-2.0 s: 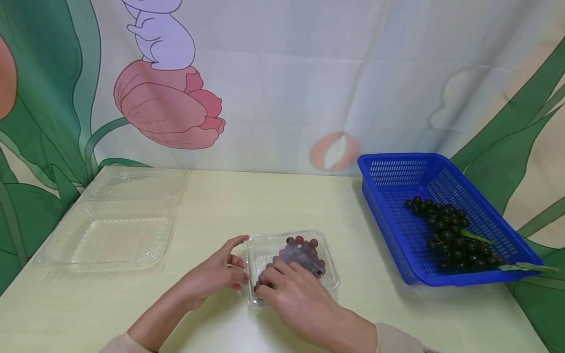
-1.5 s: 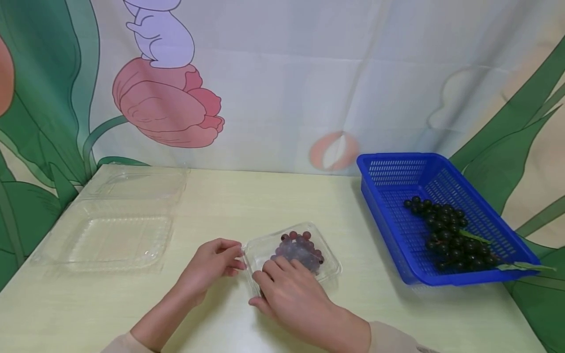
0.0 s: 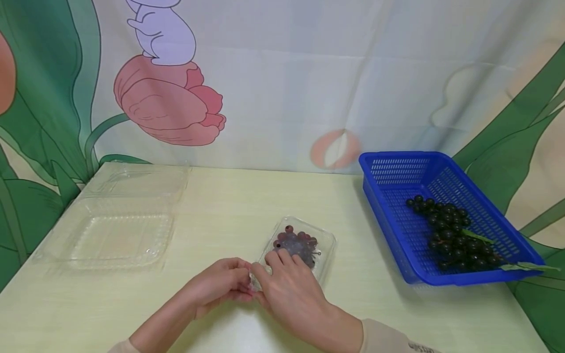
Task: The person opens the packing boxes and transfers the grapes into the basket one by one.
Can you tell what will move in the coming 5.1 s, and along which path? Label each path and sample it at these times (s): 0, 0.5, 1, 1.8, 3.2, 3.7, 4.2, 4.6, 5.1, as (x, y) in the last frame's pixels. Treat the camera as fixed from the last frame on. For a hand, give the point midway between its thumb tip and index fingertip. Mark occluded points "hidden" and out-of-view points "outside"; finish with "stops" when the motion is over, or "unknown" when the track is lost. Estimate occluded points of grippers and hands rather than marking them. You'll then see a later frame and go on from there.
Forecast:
left hand: (250, 266) (253, 272) (255, 273) (257, 275) (263, 270) (266, 276) (267, 279) stops
right hand: (253, 272) (254, 277) (256, 277) (257, 274) (262, 275) (264, 275) (272, 279) (271, 279) (273, 273)

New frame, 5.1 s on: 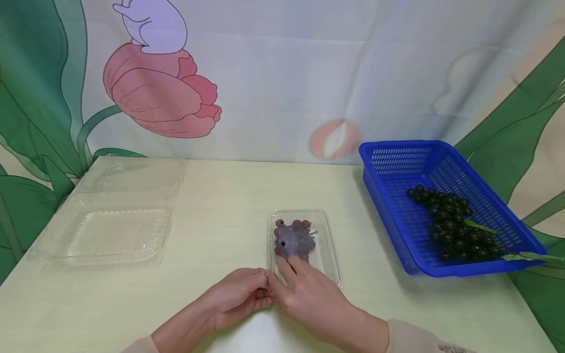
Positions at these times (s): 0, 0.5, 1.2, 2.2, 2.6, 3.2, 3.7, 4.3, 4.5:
left hand: (268, 274) (271, 271) (272, 264) (274, 264) (273, 265) (275, 266) (274, 264) (270, 245) (268, 241)
right hand: (272, 266) (273, 265) (282, 261) (272, 268) (277, 262) (278, 261) stops

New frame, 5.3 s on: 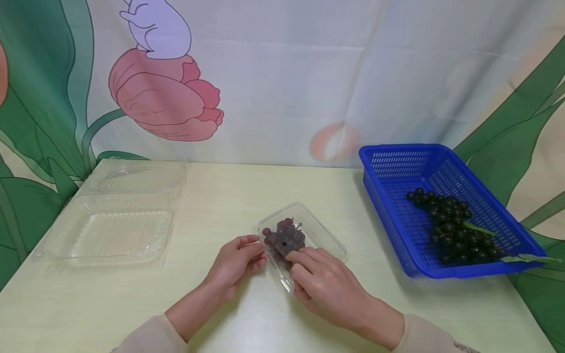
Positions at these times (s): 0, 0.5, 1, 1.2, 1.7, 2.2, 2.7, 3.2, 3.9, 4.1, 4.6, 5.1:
right hand: (293, 267) (289, 263) (287, 257) (288, 255) (276, 243) (267, 241) (262, 238) (263, 238) (263, 240) (261, 242) (264, 238) (264, 237)

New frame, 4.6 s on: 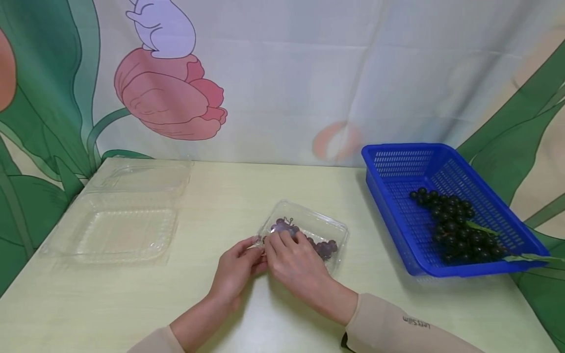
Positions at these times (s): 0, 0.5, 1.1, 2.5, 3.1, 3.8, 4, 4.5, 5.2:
bunch of red grapes: (298, 241) (297, 241) (296, 243) (290, 249) (288, 251) (288, 254) (288, 256) (288, 260) (289, 263)
left hand: (259, 235) (260, 238) (259, 239) (256, 243) (253, 252) (250, 254) (251, 256) (251, 265) (250, 264)
right hand: (267, 236) (267, 235) (273, 226) (274, 216) (281, 208) (285, 200) (286, 195) (289, 185) (295, 173)

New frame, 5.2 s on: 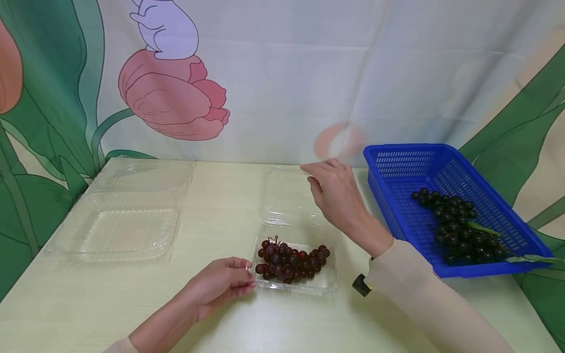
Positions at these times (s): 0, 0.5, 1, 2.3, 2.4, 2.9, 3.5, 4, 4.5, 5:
right hand: (297, 173) (298, 170) (299, 169) (295, 178) (294, 179) (291, 188) (290, 194) (289, 196) (285, 196) (275, 201)

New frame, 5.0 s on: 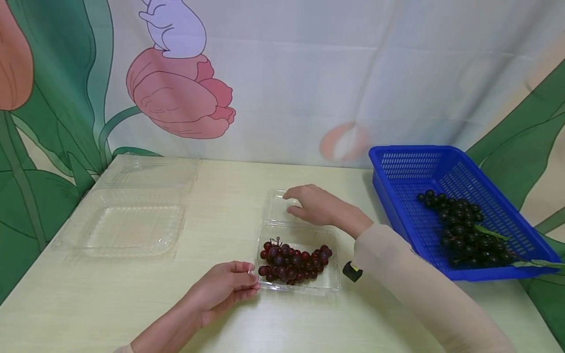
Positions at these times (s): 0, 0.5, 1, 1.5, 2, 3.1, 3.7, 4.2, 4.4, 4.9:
right hand: (279, 201) (271, 210) (269, 221) (271, 230) (270, 232) (275, 234) (273, 231) (272, 228) (274, 226) (277, 224)

